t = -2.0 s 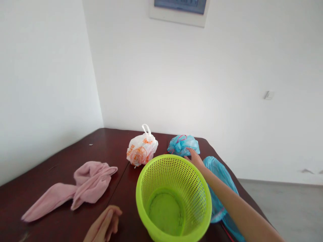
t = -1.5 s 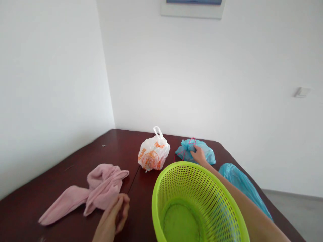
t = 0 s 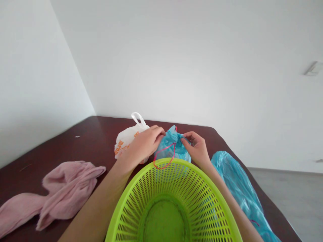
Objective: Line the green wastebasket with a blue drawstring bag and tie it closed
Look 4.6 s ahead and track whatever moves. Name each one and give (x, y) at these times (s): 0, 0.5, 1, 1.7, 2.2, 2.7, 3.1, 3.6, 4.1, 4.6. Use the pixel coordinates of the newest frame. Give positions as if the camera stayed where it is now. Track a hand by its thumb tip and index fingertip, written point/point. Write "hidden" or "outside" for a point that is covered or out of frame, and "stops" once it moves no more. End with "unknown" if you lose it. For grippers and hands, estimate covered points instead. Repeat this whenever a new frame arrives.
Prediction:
left hand: (164, 136)/(166, 138) (172, 142)/(173, 136) (165, 133)/(161, 135) (164, 133)/(163, 122) (166, 133)/(171, 133) (165, 139)/(168, 142) (166, 136)/(163, 133) (162, 135)/(160, 130) (169, 137)/(163, 132) (170, 139)/(167, 135)
right hand: (180, 139)/(181, 139) (178, 140)/(179, 139) (183, 135)/(186, 138) (188, 132)/(190, 133) (211, 136)/(219, 124) (175, 149)/(176, 147) (178, 146)/(180, 147) (178, 141)/(181, 143) (190, 139)/(185, 140) (189, 158)/(189, 144)

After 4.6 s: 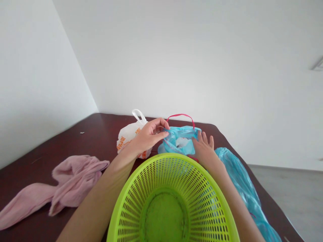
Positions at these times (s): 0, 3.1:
white plastic bag with orange print: (182, 142) (191, 131)
left hand: (170, 135)/(167, 131) (159, 154)/(157, 152)
right hand: (189, 154)/(190, 141) (205, 129)/(204, 129)

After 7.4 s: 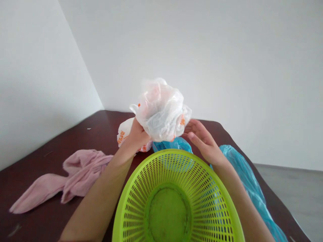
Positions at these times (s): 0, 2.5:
blue drawstring bag: (173, 145) (175, 132)
right hand: (188, 134)/(183, 122) (173, 141)/(179, 138)

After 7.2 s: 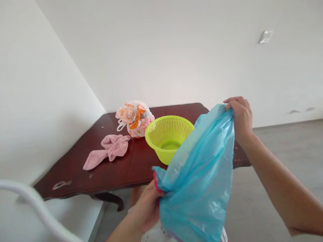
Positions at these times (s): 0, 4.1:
blue drawstring bag: (199, 175) (207, 139)
right hand: (226, 111)/(225, 113) (215, 137)/(217, 138)

